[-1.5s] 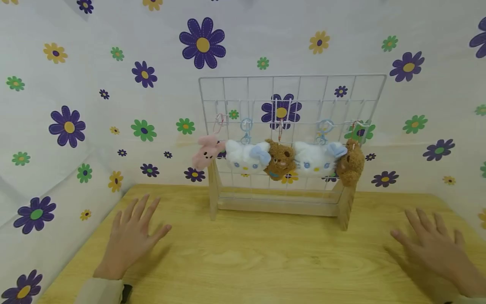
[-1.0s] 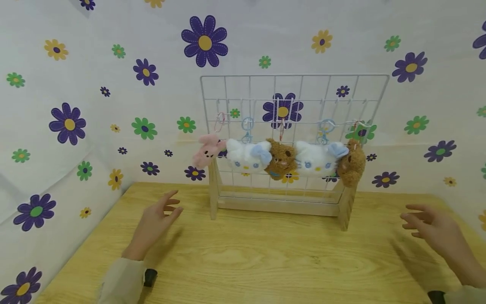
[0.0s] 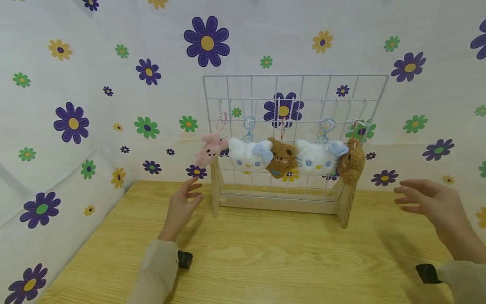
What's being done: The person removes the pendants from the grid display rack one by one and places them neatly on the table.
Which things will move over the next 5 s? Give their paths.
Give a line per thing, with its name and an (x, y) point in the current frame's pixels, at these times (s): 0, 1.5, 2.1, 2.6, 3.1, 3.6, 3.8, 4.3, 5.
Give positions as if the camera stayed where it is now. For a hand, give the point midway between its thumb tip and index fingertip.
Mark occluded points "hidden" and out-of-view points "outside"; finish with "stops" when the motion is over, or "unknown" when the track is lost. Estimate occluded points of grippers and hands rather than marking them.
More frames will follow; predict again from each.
brown plush bear pendant: (352, 162) (352, 162) (352, 162) (352, 162) (352, 162) (352, 162) (352, 163) (357, 162) (363, 171)
left hand: (203, 185) (217, 179) stops
right hand: (394, 182) (379, 155) (369, 142) (365, 132) (358, 128) (356, 127) (358, 126) (365, 122) (371, 130)

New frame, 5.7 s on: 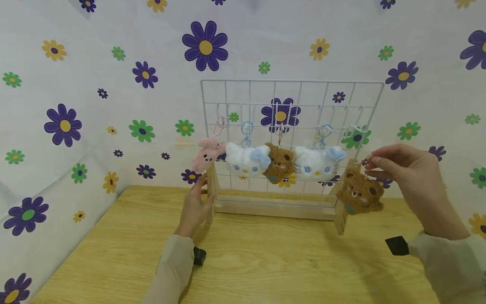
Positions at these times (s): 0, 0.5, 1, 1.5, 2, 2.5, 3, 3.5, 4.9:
brown plush bear pendant: (360, 191) (363, 205) (364, 212) (368, 224) (371, 236) (372, 243) (374, 253) (405, 277) (412, 288)
right hand: (368, 157) (371, 170) (371, 178) (375, 188) (377, 199) (377, 207) (375, 219) (396, 235) (393, 240)

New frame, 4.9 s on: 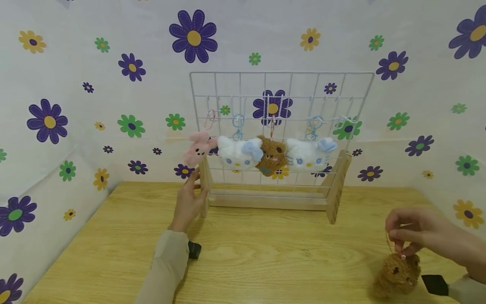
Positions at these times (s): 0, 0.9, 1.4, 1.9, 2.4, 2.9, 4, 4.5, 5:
brown plush bear pendant: (399, 274) (369, 257) (364, 255) stops
right hand: (382, 229) (361, 215) (358, 186) (351, 160) (344, 148) (333, 140) (320, 128) stops

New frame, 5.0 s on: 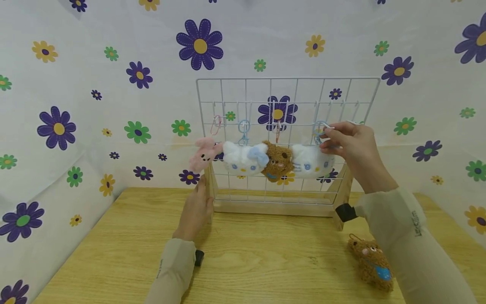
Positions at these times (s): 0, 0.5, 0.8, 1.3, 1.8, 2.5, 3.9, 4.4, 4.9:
white Hello Kitty plush pendant: (314, 160) (313, 162) (318, 171) (326, 174) (330, 184) (335, 198) (339, 220) (339, 231) (339, 247)
right hand: (323, 130) (327, 131) (330, 136) (338, 139) (341, 151) (349, 168) (349, 188) (345, 196) (338, 210)

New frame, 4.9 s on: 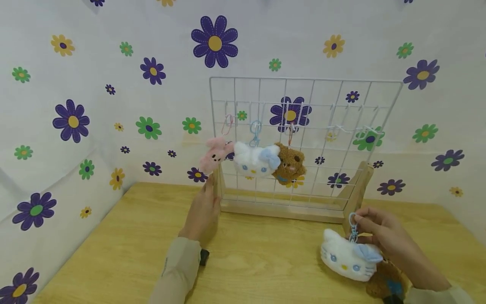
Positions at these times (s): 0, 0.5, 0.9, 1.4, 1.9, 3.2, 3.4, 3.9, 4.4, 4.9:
white Hello Kitty plush pendant: (350, 257) (347, 269) (347, 276) (345, 265) stops
right hand: (350, 217) (345, 224) (342, 229) (342, 227) (342, 225) (320, 163) (318, 156) (311, 149) (306, 143) (301, 139)

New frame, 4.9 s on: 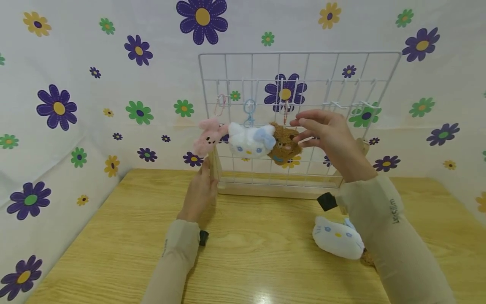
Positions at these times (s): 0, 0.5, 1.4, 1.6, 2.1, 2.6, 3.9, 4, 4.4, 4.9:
brown plush bear pendant: (284, 144) (284, 144) (284, 144) (285, 144) (285, 148) (287, 145) (288, 164) (287, 165) (290, 175) (292, 180)
right hand: (296, 120) (293, 115) (286, 118) (284, 119) (284, 119) (286, 116) (290, 139) (290, 141) (292, 146) (295, 152)

